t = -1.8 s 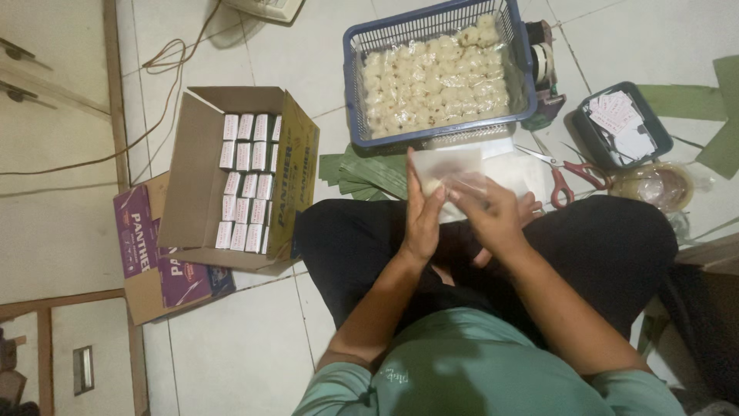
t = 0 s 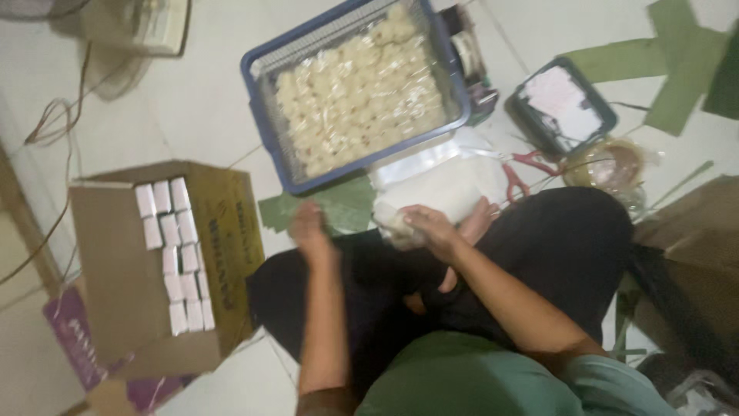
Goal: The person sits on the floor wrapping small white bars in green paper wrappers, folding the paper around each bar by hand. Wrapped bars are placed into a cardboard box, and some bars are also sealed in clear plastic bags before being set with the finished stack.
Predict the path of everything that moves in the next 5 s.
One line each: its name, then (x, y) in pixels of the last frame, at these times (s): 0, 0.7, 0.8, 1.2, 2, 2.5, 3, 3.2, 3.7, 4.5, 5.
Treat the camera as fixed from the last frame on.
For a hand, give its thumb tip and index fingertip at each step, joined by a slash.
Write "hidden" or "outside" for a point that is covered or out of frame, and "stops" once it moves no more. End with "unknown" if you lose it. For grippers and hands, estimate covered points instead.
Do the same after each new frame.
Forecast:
small white food piece: (400, 224) (463, 188) (460, 185) (387, 243) hidden hidden hidden hidden hidden hidden hidden
clear plastic wrapper: (395, 225) (458, 185) (452, 180) (377, 246) hidden hidden hidden hidden hidden hidden hidden
green leaf wrapper: (335, 205) (314, 211) (322, 221) (354, 282) (384, 246) (396, 242) (410, 229) (423, 202) (423, 198) (400, 216) (371, 240)
left hand: (324, 209)/(314, 202) (289, 214)/(274, 205) (298, 228)/(289, 213) (325, 247)/(363, 220) (394, 239)/(377, 209) (395, 237)/(371, 199) (406, 218)/(389, 207) (383, 187)/(379, 183) (381, 161)/(366, 162) (344, 211)/(346, 206) (331, 244)/(341, 241)
right hand: (408, 217)/(400, 211) (466, 186)/(465, 175) (463, 189)/(465, 173) (392, 244)/(386, 223) (402, 245)/(415, 212) (410, 235)/(411, 210) (416, 226)/(424, 210) (425, 199)/(432, 185) (422, 196)/(430, 185) (400, 211)/(394, 194) (394, 226)/(398, 209)

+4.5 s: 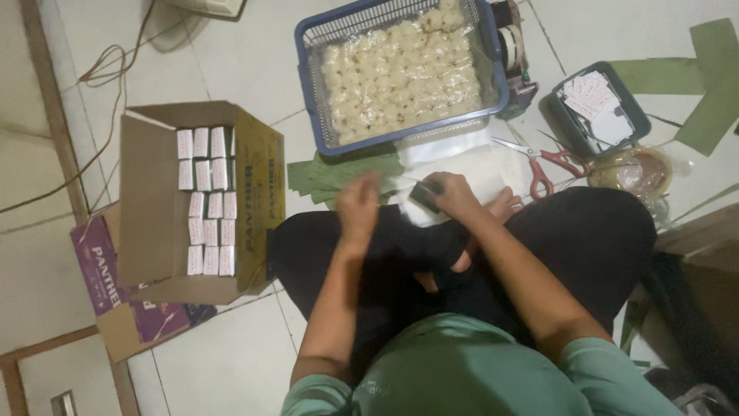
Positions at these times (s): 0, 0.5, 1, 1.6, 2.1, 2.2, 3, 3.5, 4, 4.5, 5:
green leaf wrapper: (426, 194) (404, 199) (400, 202) (402, 225) (429, 213) (432, 209) (426, 196) (393, 218) (378, 212) (416, 211) (437, 198)
small white printed label: hidden hidden hidden hidden hidden hidden (555, 115) (426, 202) (389, 216) (409, 197) (429, 176)
left hand: (372, 184)/(374, 179) (358, 206)/(367, 205) (407, 201)/(393, 179) (408, 218)/(403, 204) (436, 204)/(428, 185) (439, 200)/(431, 182) (437, 190)/(425, 164) (400, 212)/(381, 179) (394, 204)/(374, 183) (414, 205)/(415, 194) (422, 190)/(426, 185)
right hand: (424, 194)/(421, 177) (420, 199)/(427, 184) (420, 202)/(419, 192) (496, 173)/(497, 165) (570, 112)/(580, 98) (570, 113)/(582, 99) (571, 131)/(565, 125) (430, 198)/(433, 185) (406, 225)/(402, 199) (439, 217)/(429, 193) (519, 80)/(519, 80)

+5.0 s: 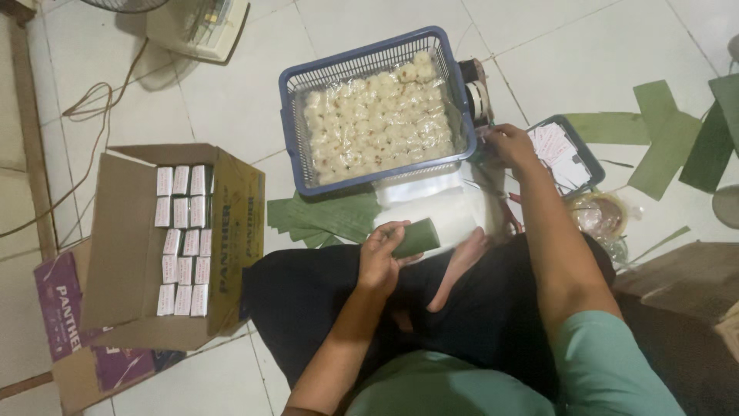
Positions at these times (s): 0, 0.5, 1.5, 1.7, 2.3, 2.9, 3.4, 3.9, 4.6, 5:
green leaf wrapper: (413, 238) (423, 210) (393, 231) (394, 238) (416, 257) (415, 271) (419, 273) (429, 268) (420, 251) (415, 257)
small white printed label: (405, 217) (424, 197) (393, 220) (393, 228) hidden hidden hidden hidden hidden hidden
left hand: (399, 231)/(403, 226) (413, 215)/(411, 206) (394, 248)/(390, 243) (394, 259)/(392, 253) (406, 269)/(402, 259) (418, 266)/(419, 254) (421, 267)/(422, 261) (422, 273)/(423, 265) (411, 277)/(414, 268) (405, 265)/(404, 255)
right hand: (487, 130)/(487, 129) (495, 148)/(498, 146) (433, 246)/(444, 214) (415, 244)/(425, 210) (434, 251)/(444, 227) (435, 276)/(419, 266) (431, 280)/(423, 260) (457, 262)/(449, 244) (467, 251)/(463, 251) (425, 262)/(435, 260)

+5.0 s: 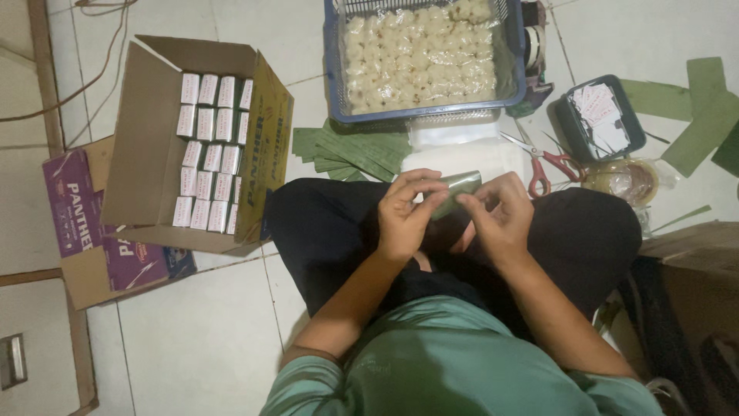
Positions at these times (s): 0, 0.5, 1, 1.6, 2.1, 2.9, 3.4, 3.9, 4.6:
green leaf wrapper: (455, 191) (425, 180) (389, 180) (257, 124) hidden hidden hidden hidden hidden
left hand: (444, 196)/(445, 186) (413, 185)/(411, 176) (383, 191)/(379, 170) (267, 143)/(247, 132) (280, 172)/(265, 171) (388, 138)/(385, 134) (467, 185)/(469, 183) (469, 193)/(463, 191) (454, 179)/(450, 175)
right hand: (463, 198)/(474, 196) (439, 196)/(434, 174) (406, 177)/(392, 163) (353, 148)/(342, 95) (383, 168)/(379, 143) (523, 150)/(524, 148) (496, 152)/(498, 146) (490, 150)/(493, 146) (464, 168)/(458, 170)

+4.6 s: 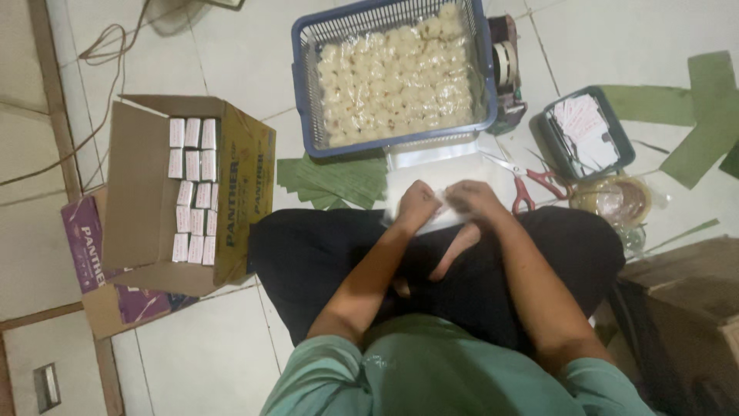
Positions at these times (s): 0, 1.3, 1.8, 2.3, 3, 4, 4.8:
clear plastic wrapper: (439, 196) outside (431, 46) (308, 24) (426, 22) (412, 159) (371, 205)
small white food piece: hidden hidden hidden hidden hidden (422, 167) (386, 182)
left hand: (440, 197)/(437, 193) outside (398, 42)/(400, 49) outside (429, 41)/(436, 30) (398, 169)/(402, 154) (350, 179)/(387, 149)
right hand: (447, 187)/(443, 188) (436, 204)/(431, 201) (434, 206)/(433, 202) (436, 200)/(430, 195) (432, 205)/(429, 198) (419, 178)/(428, 150) (393, 192)/(402, 169)

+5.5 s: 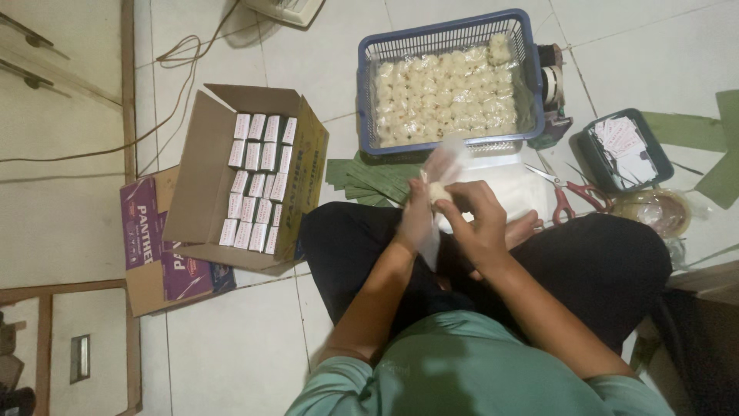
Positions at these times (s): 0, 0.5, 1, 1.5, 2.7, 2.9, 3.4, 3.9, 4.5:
clear plastic wrapper: (436, 194) (441, 193) (470, 253) (445, 190) (448, 216) (451, 221) (472, 213) (444, 201) hidden
small white food piece: (439, 194) (438, 197) (452, 243) (440, 203) (451, 218) (457, 223) (480, 216) (451, 200) hidden
green leaf wrapper: hidden hidden hidden hidden (387, 182) (387, 182) (383, 175) (422, 207) (450, 202)
left hand: (407, 180)/(439, 152) (449, 204)/(424, 170) (459, 248)/(471, 228) (449, 203)/(449, 184) (399, 193)/(397, 196) (378, 179)/(365, 157) (352, 175)/(349, 170) (397, 187)/(432, 187) (445, 197)/(449, 176)
right hand: (441, 203)/(448, 188) (456, 205)/(451, 200) (462, 209)/(455, 203) (449, 222)/(452, 188) (454, 213)/(442, 206) (458, 231)/(450, 219) (481, 219)/(477, 210) (456, 206)/(453, 193) (454, 214)/(449, 199)

